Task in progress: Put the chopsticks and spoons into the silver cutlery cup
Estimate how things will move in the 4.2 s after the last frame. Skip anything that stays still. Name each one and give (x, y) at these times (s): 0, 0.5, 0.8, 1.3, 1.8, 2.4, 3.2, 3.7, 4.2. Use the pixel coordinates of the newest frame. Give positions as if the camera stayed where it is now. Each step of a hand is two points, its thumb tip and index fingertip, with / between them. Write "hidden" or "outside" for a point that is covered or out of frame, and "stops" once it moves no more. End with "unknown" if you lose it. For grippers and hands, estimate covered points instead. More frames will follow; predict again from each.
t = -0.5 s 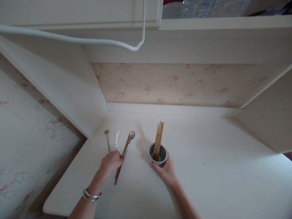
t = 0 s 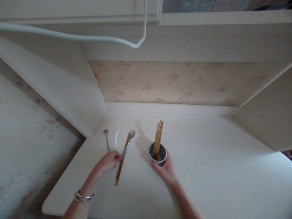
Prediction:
wooden chopstick: (122, 156) (122, 156) (123, 156) (126, 156) (128, 159) (126, 160) (120, 148) (153, 130) (155, 138)
wooden chopstick: (123, 161) (123, 161) (123, 161) (125, 162) (128, 165) (128, 165) (128, 165) (128, 165) hidden
oval metal spoon: (128, 144) (128, 144) (128, 144) (132, 144) stops

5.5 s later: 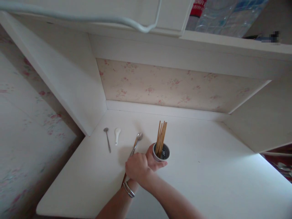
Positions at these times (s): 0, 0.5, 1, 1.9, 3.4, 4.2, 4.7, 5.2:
wooden chopstick: hidden (120, 161) (164, 135) (162, 139) stops
oval metal spoon: (136, 146) (136, 146) (136, 146) (136, 146) (141, 142) (157, 131) (163, 133) (160, 143)

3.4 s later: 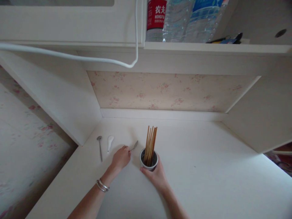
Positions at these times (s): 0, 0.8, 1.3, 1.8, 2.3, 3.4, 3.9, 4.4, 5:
oval metal spoon: (131, 150) (139, 138) (142, 140) (145, 150) (146, 150) hidden (143, 148) stops
slim round metal spoon: (100, 147) (100, 147) (100, 147) (100, 147) (100, 147) (98, 142) (92, 141) (141, 146) (157, 147)
left hand: (130, 151)/(130, 154) (140, 139)/(141, 137) (144, 141)/(142, 139) (145, 150)/(144, 149) (151, 168)/(146, 148) unknown
right hand: (142, 169)/(150, 151) (142, 169)/(150, 151) (142, 168)/(150, 151) (142, 168)/(150, 151) (142, 168)/(149, 152) (93, 149)/(95, 145) (92, 151)/(92, 150) (135, 146)/(136, 146) (155, 148)/(153, 148)

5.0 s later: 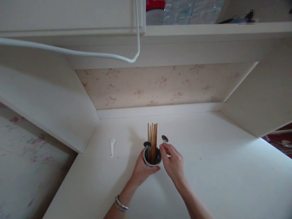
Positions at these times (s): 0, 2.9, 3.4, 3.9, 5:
silver cutlery cup: (152, 157) hidden (155, 160) (168, 149) (187, 141)
oval metal spoon: (148, 147) hidden (148, 147) (167, 136) (189, 128)
slim round metal spoon: (162, 145) hidden (160, 144) (180, 137) (202, 131)
white ceramic spoon: (112, 146) (154, 151) (156, 159) (172, 149) (193, 139)
bunch of wooden chopsticks: (152, 141) hidden (154, 138) (175, 130) (198, 125)
left hand: (161, 168)/(152, 148) (152, 153)/(152, 154) (150, 154)/(150, 155) (143, 158)/(142, 160) (144, 162)/(143, 165)

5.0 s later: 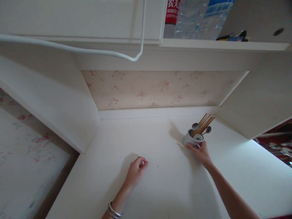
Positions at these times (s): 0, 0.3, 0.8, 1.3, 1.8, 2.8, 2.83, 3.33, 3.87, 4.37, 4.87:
left hand: (148, 161)/(147, 164) (148, 161)/(147, 164) (149, 159)/(146, 168) (149, 158)/(146, 168) (148, 158)/(144, 167) stops

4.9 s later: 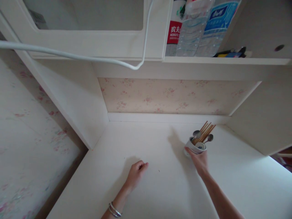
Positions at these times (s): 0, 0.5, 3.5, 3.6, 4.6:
silver cutlery cup: (194, 149) (157, 188) (152, 154) (147, 147) (142, 131)
oval metal spoon: (196, 135) (147, 160) (127, 136) stops
slim round metal spoon: (209, 139) (152, 157) (115, 140) stops
white ceramic spoon: (200, 146) (157, 166) (120, 137) stops
bunch of wooden chopsticks: (204, 133) (146, 153) hidden (118, 137) (117, 137)
left hand: (148, 163)/(143, 171) (142, 151)/(150, 150) unknown
right hand: (186, 147)/(191, 144) (159, 180)/(153, 177) (147, 161)/(153, 150) (143, 153)/(149, 143) (149, 158)/(153, 149)

